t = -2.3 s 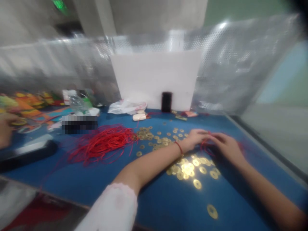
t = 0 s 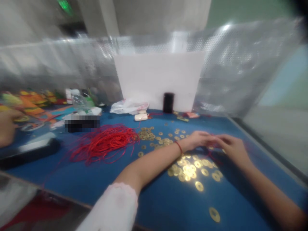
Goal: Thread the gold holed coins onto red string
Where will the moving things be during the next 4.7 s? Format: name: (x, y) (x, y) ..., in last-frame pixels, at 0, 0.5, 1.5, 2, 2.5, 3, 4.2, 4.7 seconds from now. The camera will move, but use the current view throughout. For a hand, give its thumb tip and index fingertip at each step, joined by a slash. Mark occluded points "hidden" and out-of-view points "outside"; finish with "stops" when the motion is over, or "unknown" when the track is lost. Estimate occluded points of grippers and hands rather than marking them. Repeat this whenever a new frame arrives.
left hand: (216, 139)/(214, 139) (218, 140)/(214, 139) (217, 137)/(212, 136) (218, 139)/(213, 136) (216, 138)/(213, 136) (217, 136)/(213, 135) (215, 140)/(213, 138) (221, 152)/(217, 149)
right hand: (215, 138)/(213, 140) (216, 139)/(213, 140) (216, 137)/(216, 140) (214, 139)/(214, 141) (213, 139)/(213, 141) (215, 139)/(212, 139) (218, 137)/(214, 134) (214, 140)/(209, 140)

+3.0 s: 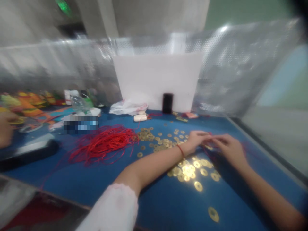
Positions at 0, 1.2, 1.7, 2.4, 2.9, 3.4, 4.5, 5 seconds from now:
red string threaded with gold coins: (210, 142) (213, 142) (214, 145) (214, 145) (215, 145) (213, 144) (216, 143) (217, 144)
left hand: (215, 136)/(211, 136) (214, 140)/(212, 138) (219, 151)/(216, 149) (215, 147)/(213, 139) (216, 147)/(212, 137) (216, 143)/(211, 137) (218, 147)/(214, 140) (218, 147)/(215, 140)
right hand: (213, 139)/(211, 139) (217, 137)/(213, 134) (212, 140)/(208, 140) (214, 142)/(212, 145) (215, 142)/(214, 146) (214, 139)/(214, 141) (216, 135)/(216, 133) (219, 134)/(221, 131)

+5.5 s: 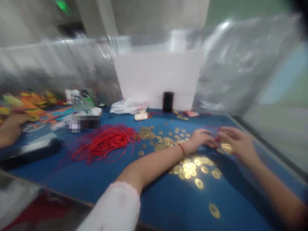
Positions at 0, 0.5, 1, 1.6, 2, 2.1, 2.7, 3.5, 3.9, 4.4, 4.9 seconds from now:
right hand: (217, 133)/(218, 130) (220, 132)/(221, 129) (215, 138)/(213, 139) (214, 137)/(214, 140) (214, 137)/(214, 140) (214, 137)/(215, 140) (215, 137)/(215, 139) (214, 135)/(214, 136) (213, 138)/(214, 139) (214, 136)/(214, 139) (213, 138)/(212, 139)

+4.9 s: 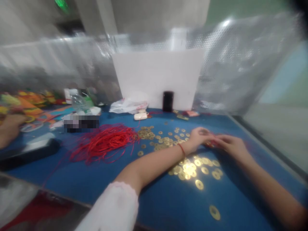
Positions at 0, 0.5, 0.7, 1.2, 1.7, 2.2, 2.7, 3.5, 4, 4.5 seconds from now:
left hand: (218, 137)/(209, 133) (218, 137)/(208, 132) (218, 136)/(208, 132) (215, 136)/(209, 131) (217, 137)/(211, 132) (222, 142)/(215, 136) (215, 136)/(213, 134) (216, 134)/(215, 135) stops

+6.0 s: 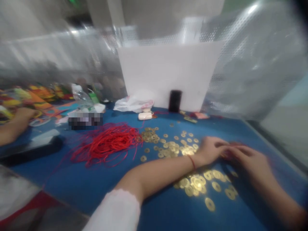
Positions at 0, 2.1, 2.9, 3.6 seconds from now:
red string threaded with gold coins: (229, 153) (228, 156) (229, 153) (223, 150)
left hand: (231, 147)/(231, 146) (234, 153)/(227, 154) (228, 147)/(224, 146) (223, 141)/(216, 139)
right hand: (228, 148)/(229, 148) (230, 152)/(227, 156) (231, 150)/(234, 156) (230, 145)/(230, 149)

